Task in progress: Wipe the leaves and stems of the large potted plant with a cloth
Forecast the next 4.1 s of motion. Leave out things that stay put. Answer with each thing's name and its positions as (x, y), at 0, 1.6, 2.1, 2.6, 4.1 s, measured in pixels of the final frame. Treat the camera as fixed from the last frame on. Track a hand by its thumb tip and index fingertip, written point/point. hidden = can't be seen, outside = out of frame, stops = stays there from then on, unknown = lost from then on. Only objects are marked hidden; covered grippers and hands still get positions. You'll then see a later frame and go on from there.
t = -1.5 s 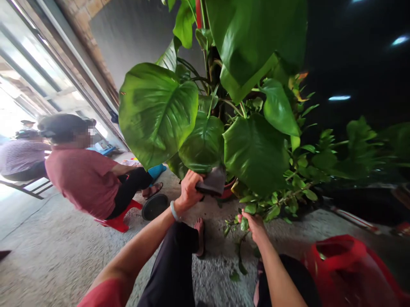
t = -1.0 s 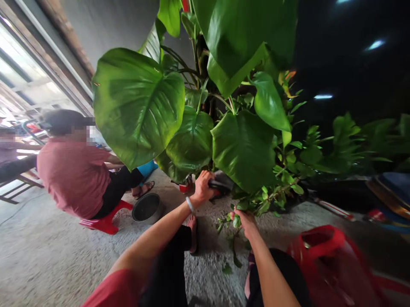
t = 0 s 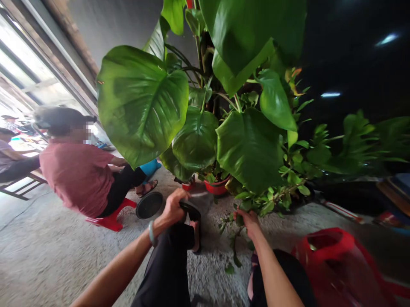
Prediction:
grey and yellow cloth: (194, 207) (223, 208) (239, 223) (215, 235) hidden
long small-leaved plant stem: (241, 216) hidden (254, 211) (252, 214) (256, 221)
left hand: (184, 204)/(186, 203) (213, 207)/(215, 203) (228, 224)/(229, 218) (207, 234)/(203, 227) unknown

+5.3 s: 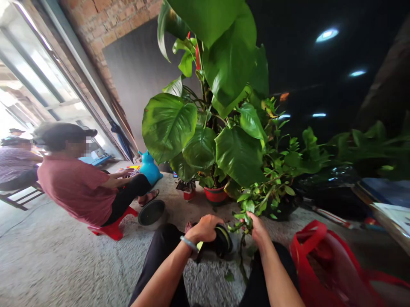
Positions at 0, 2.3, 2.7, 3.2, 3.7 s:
grey and yellow cloth: (219, 240) (205, 208) (192, 180) (199, 181) hidden
long small-leaved plant stem: (248, 218) (242, 216) (240, 215) (242, 215) (240, 211)
left hand: (213, 230)/(223, 229) (195, 204)/(202, 201) (187, 186)/(188, 180) (196, 183)/(196, 177) unknown
right hand: (245, 209)/(247, 212) (240, 209)/(242, 210) (239, 209)/(242, 210) (240, 209)/(242, 210) (239, 207)/(239, 208)

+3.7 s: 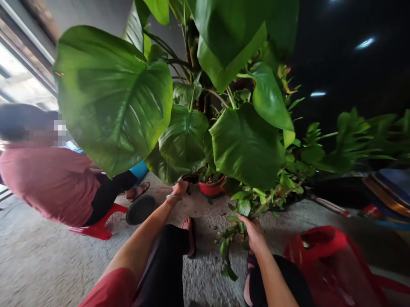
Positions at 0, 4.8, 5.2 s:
grey and yellow cloth: hidden (211, 240) (243, 237)
long small-leaved plant stem: (240, 219) (247, 241) (260, 221)
right hand: (239, 214)/(239, 213) (249, 235)/(250, 234) (248, 221)/(243, 224)

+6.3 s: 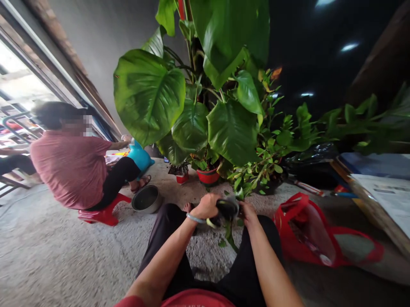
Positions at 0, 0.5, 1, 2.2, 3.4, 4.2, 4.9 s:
grey and yellow cloth: (227, 209) (223, 168) (216, 160) (198, 178) (213, 202) (199, 158) (193, 167)
left hand: (216, 209)/(222, 205) (217, 173)/(221, 165) (209, 162)/(213, 154) (192, 179)/(196, 174) (207, 195)/(213, 191) (188, 165)/(191, 161) (187, 173)/(190, 169)

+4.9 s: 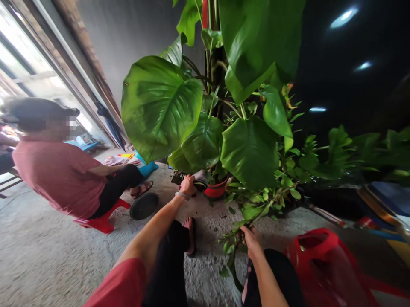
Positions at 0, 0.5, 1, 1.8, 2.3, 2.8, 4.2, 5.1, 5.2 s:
grey and yellow cloth: (199, 182) (196, 180) (226, 179) (232, 203) (232, 184) (214, 232) (258, 197) (198, 152) (201, 187)
long small-leaved plant stem: (243, 225) hidden hidden (246, 225) (247, 228) (254, 223) (238, 214) stops
left hand: (192, 188)/(196, 184) (189, 183)/(192, 178) (217, 181)/(222, 173) (220, 204)/(227, 199) (222, 194)/(224, 185) (207, 233)/(206, 227) (239, 187)/(248, 186) (183, 166)/(181, 167) (190, 187)/(190, 187)

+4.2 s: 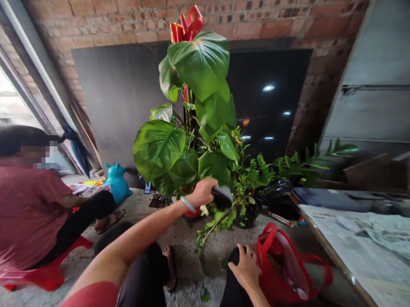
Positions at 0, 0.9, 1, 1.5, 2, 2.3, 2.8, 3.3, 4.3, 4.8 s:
grey and yellow cloth: (221, 198) (183, 172) (185, 197) (174, 193) (190, 191) (195, 193) (188, 218) (198, 210) (183, 209) hidden
left hand: (210, 193)/(215, 191) (173, 182)/(172, 182) (177, 198)/(177, 198) (165, 198)/(167, 195) (182, 198)/(185, 196) (186, 196)/(188, 196) (180, 218)/(182, 218) (189, 210)/(192, 208) (176, 212)/(178, 207) unknown
right hand: (236, 263)/(238, 246) (240, 254)/(244, 245) (239, 254)/(243, 245) (238, 253)/(243, 245) (234, 249)/(238, 243) (231, 249)/(235, 242) (231, 248)/(234, 242) (230, 247)/(232, 242) stops

